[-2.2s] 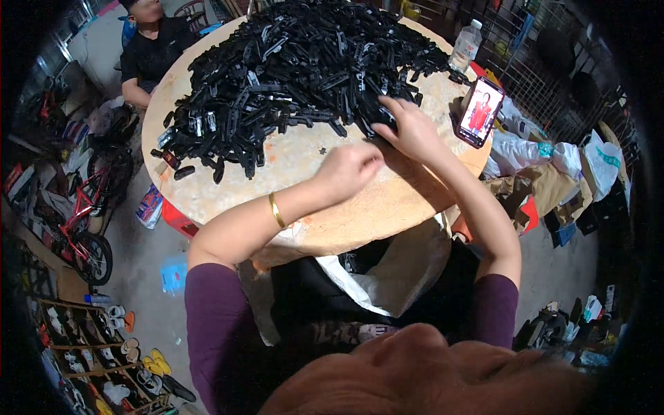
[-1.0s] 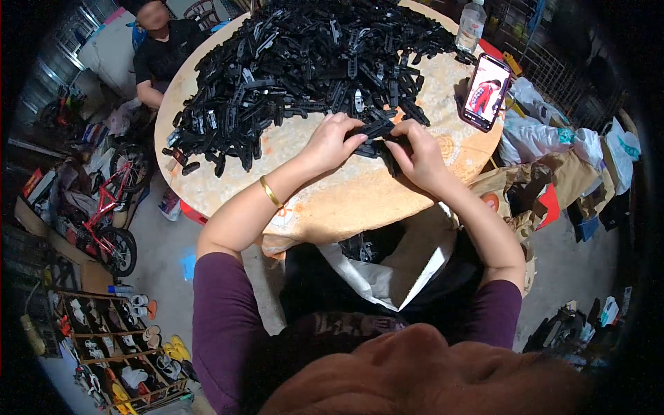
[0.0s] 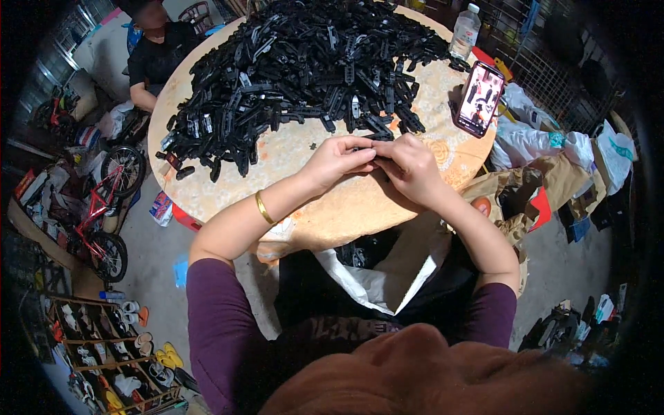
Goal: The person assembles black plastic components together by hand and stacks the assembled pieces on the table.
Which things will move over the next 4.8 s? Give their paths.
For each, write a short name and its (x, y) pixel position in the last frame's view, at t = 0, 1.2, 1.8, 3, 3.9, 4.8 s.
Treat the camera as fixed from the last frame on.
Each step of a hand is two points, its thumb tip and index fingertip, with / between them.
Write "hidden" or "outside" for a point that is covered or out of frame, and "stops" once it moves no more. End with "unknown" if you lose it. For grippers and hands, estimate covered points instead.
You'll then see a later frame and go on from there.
black plastic clip assembly: (373, 156) (379, 204) stops
black plastic clip assembly: hidden (362, 155) (360, 142) (375, 151) (368, 162) (365, 194)
left hand: (368, 154)/(375, 143) (364, 161)/(362, 147) (360, 149)/(357, 139) (366, 141)/(374, 139) (376, 173)/(382, 167) (347, 122)/(348, 110)
right hand: (380, 163)/(378, 150) (396, 121)/(383, 109) (391, 112)/(392, 101) (382, 164)/(380, 145) (397, 160)/(389, 143) (357, 104)/(371, 106)

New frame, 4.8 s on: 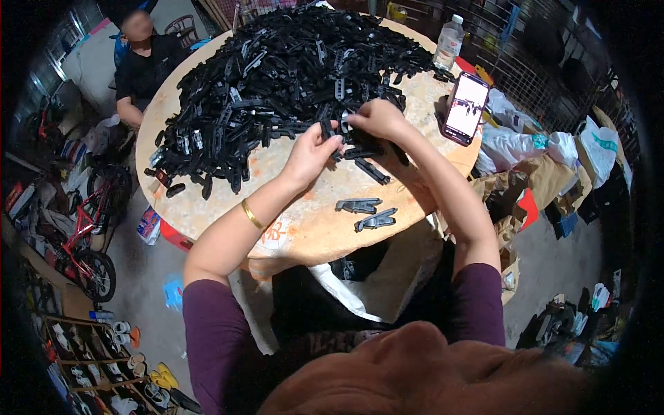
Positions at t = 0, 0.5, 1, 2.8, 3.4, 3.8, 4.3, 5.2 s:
black plastic clip assembly: (327, 126) (329, 121) (325, 127) (360, 195) stops
black plastic clip assembly: hidden hidden hidden (324, 119) (328, 118) (326, 120) (368, 179) (372, 183)
left hand: (338, 137)/(337, 125) (319, 129)/(320, 125) (320, 126)/(321, 121) (324, 124)/(316, 114) (323, 121)/(322, 112) (322, 127)/(321, 108) (362, 181)/(368, 168) (317, 122)/(322, 115)
right hand: (346, 119)/(359, 120) (339, 112)/(344, 101) (331, 134)/(327, 121) (335, 114)/(332, 113) (329, 122)/(331, 117) (332, 131)/(329, 116) (382, 97)/(386, 96) (348, 105)/(342, 107)

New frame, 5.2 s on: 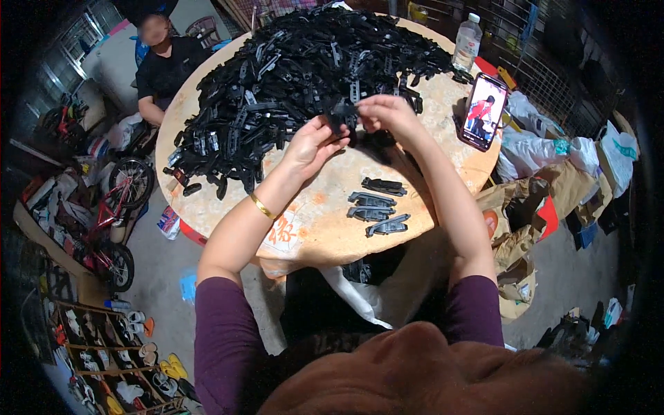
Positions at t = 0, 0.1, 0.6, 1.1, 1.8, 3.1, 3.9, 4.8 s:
black plastic clip assembly: (341, 116) (336, 119) (333, 119) (342, 122) (377, 176) (372, 183) stops
left hand: (332, 123)/(336, 116) (335, 125)/(337, 116) (335, 128)/(335, 110) (338, 130)/(338, 111) (374, 170)/(379, 168) (380, 173)/(382, 169) (380, 166)/(389, 145) (365, 164)/(376, 154)
right hand: (363, 106)/(357, 108) (352, 117)/(347, 119) (348, 122)/(350, 118) (348, 130)/(347, 114) unknown

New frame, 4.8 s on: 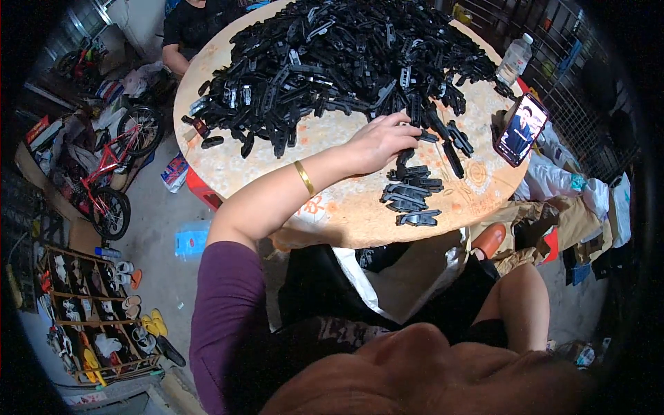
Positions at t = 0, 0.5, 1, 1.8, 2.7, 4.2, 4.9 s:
black plastic clip assembly: hidden (392, 120) (375, 110) (386, 105) (399, 113) (394, 164) (394, 164)
left hand: (399, 151)/(413, 144) (395, 125)/(394, 124) (381, 102)/(387, 101) (375, 102)/(380, 100) (387, 120)/(391, 104) (380, 119)/(383, 106) (385, 120)/(390, 108)
right hand: (542, 214)/(556, 201) (482, 157)/(498, 127) (422, 100)/(433, 97) (446, 92)/(444, 82) (398, 123)/(396, 102) (396, 117)/(391, 103) (394, 124)/(388, 103)

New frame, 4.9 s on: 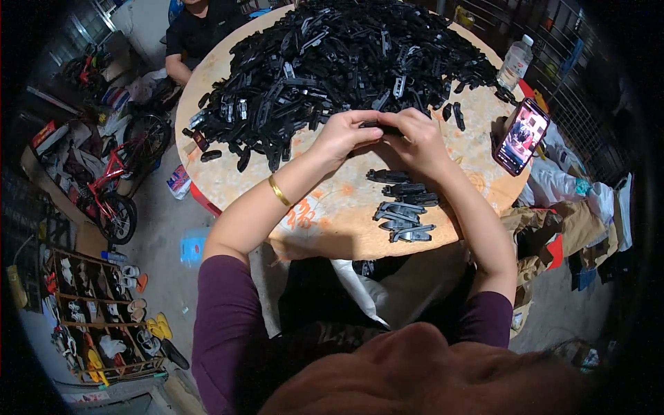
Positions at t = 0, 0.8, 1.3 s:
black plastic clip assembly: (380, 129) (384, 147) (375, 167)
left hand: (379, 132)/(384, 119) (362, 151)/(356, 105) (316, 147)/(287, 97)
right hand: (389, 136)/(381, 115) (389, 154)/(384, 141) (381, 171)/(379, 162)

